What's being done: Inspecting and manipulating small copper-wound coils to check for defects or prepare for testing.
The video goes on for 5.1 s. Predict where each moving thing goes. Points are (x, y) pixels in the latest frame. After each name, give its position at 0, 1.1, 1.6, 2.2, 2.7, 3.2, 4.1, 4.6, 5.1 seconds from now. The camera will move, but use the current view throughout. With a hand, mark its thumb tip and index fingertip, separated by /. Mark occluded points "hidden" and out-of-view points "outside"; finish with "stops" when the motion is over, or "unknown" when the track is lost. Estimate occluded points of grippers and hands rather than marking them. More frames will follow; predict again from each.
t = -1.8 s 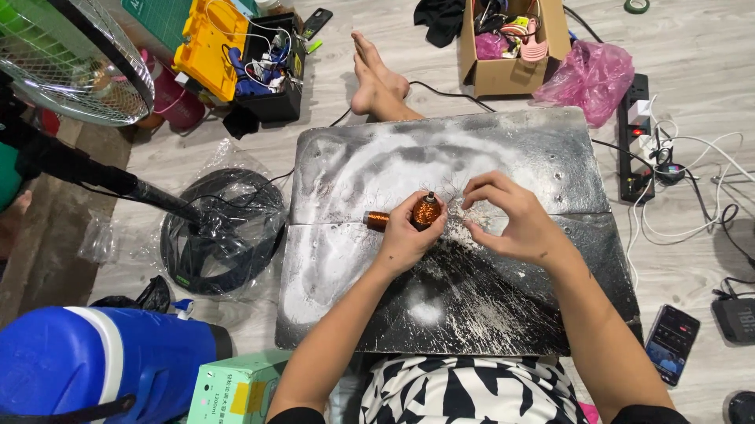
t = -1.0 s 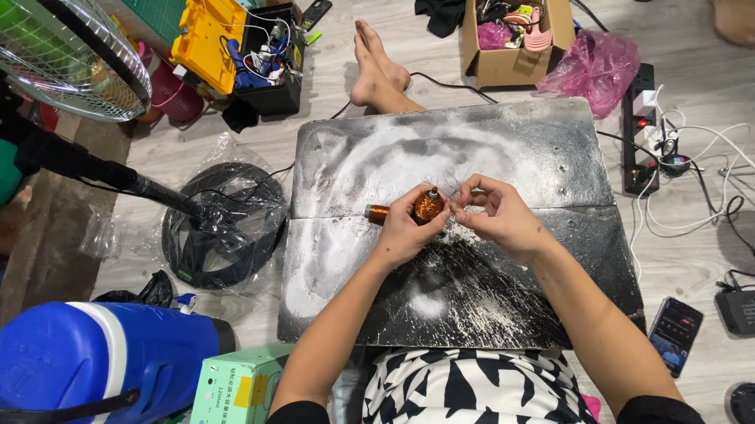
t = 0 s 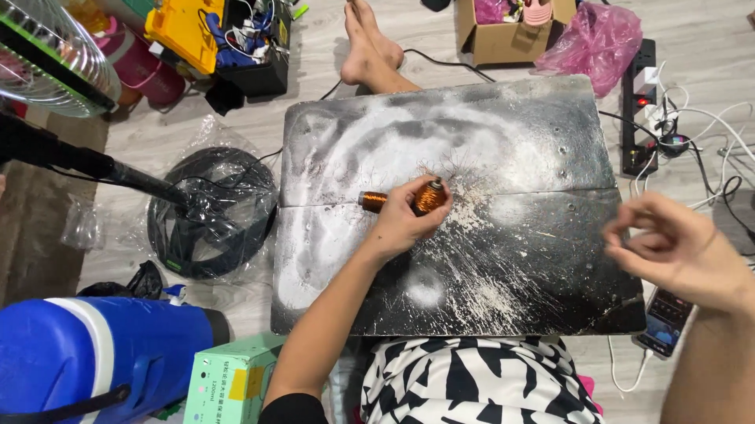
rod with bulging copper wire coil: (428, 199) (454, 215) (452, 213) (440, 212) (429, 206) (440, 215) (455, 240) (441, 203) (444, 256)
left hand: (450, 211)/(452, 198) (471, 233)/(476, 212) (469, 227)/(473, 214) (457, 227)/(463, 211) (451, 218)/(455, 200) (457, 232)/(458, 203) (459, 255)/(458, 219) (449, 218)/(457, 181) (438, 266)/(438, 228)
right hand: (616, 260)/(614, 228) (506, 255)/(505, 223) (489, 237)/(484, 210) (477, 238)/(472, 207) (470, 236)/(464, 211) (471, 230)/(465, 226) (476, 244)/(474, 238) (483, 226)/(477, 223) (468, 215)/(460, 208)

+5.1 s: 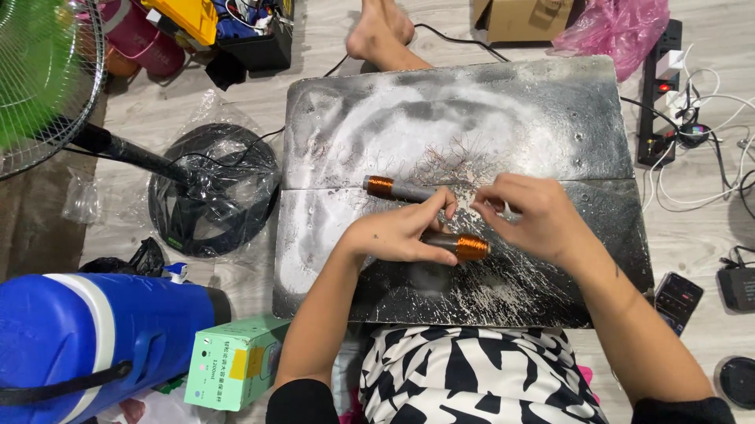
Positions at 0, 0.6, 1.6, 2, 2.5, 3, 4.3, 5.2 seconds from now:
rod with bulging copper wire coil: (454, 245) (454, 237) (464, 241) (451, 199) (456, 224) (443, 174) (394, 153) (442, 186)
left hand: (449, 256)/(449, 217) (453, 243)/(445, 200) (463, 254)/(458, 219) (457, 215)/(440, 181) (463, 244)/(466, 211) (448, 178)/(450, 173) (412, 149)/(416, 157) (459, 199)/(464, 184)
right hand: (481, 204)/(473, 196) (483, 208)/(475, 203) (486, 220)/(483, 213) (490, 226)/(483, 220) (497, 210)/(495, 205) (517, 201)/(516, 190) (524, 196)/(511, 193) (489, 217)/(483, 197)

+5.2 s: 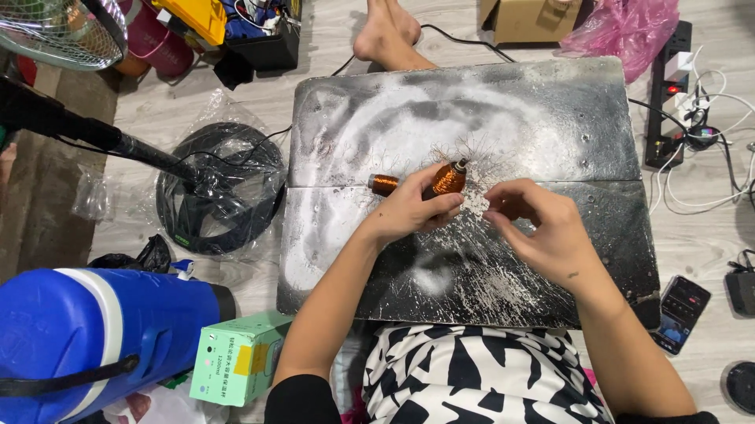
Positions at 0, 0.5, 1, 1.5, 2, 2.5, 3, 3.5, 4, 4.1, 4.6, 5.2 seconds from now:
rod with bulging copper wire coil: (445, 184) (450, 191) (460, 188) (443, 184) (436, 183) (434, 178) (448, 194) (435, 182) (440, 176) (442, 174) (441, 167) (444, 176)
left hand: (462, 196)/(467, 182) (462, 204)/(471, 179) (461, 187)/(479, 175) (469, 196)/(466, 197) (470, 191)/(458, 185) (470, 192)/(456, 179) (474, 212)/(470, 192) (467, 206)/(458, 189) (452, 201)/(464, 172) (442, 189)/(468, 162) (445, 170)/(460, 153) (460, 184)/(467, 174)
right hand: (491, 215)/(486, 195) (498, 219)/(503, 187) (503, 205)/(515, 176) (492, 200)/(499, 176) (488, 198)/(489, 189) (493, 195)/(496, 184) (491, 205)/(496, 201) (517, 213)/(521, 195) (549, 217)/(549, 196) (554, 214)/(549, 196) (575, 207)/(570, 189) (537, 225)/(528, 193)

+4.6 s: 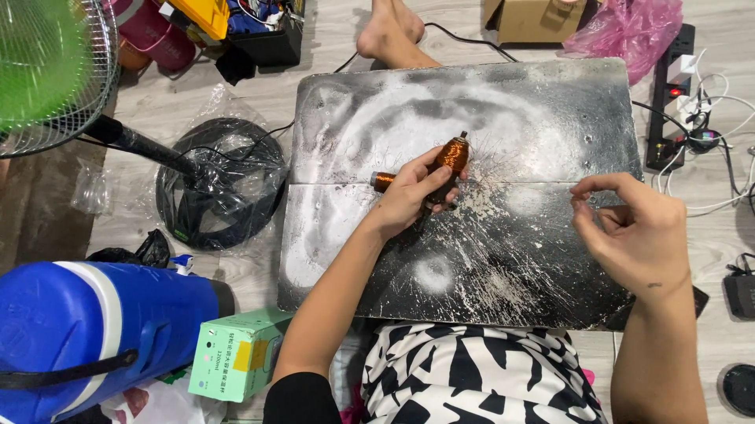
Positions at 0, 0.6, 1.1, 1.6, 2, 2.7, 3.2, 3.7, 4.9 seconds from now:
rod with bulging copper wire coil: (446, 166) (449, 176) (466, 188) (461, 180) (458, 178) (433, 167) (429, 165) (469, 201) (469, 220)
left hand: (450, 169)/(466, 152) (465, 184)/(473, 174) (479, 200)/(487, 187) (472, 195)/(476, 175) (471, 191)/(475, 174) (452, 176)/(455, 162) (448, 175)/(453, 160) (479, 218)/(490, 194) (478, 243)/(495, 211)
right hand: (581, 210)/(577, 192) (542, 227)/(534, 194) (498, 214)/(499, 202) (515, 234)/(536, 215) (516, 241)/(533, 212) (575, 257)/(595, 216) (587, 269)/(578, 241) (500, 239)/(496, 224) (506, 274)/(494, 253)

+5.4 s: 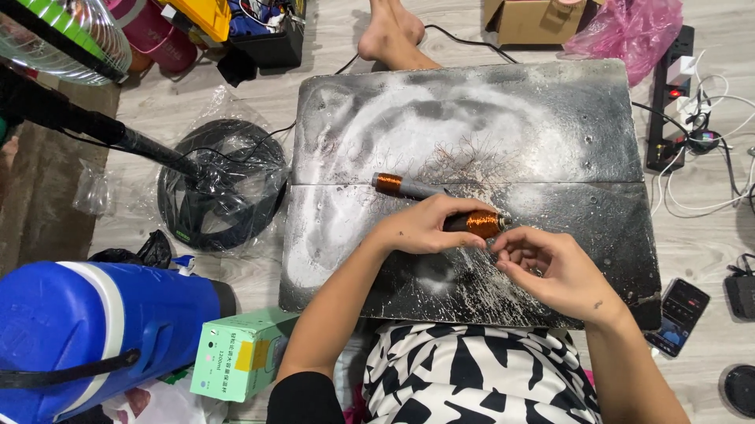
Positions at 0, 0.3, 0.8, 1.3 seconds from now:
rod with bulging copper wire coil: (472, 224) (466, 214) stops
left hand: (480, 247)/(495, 220) (474, 235)/(485, 208) (470, 232)/(484, 201) (469, 235)/(483, 209)
right hand: (501, 272)/(493, 256) (514, 278)/(508, 258) (520, 274)/(510, 244) (521, 292)/(508, 264)

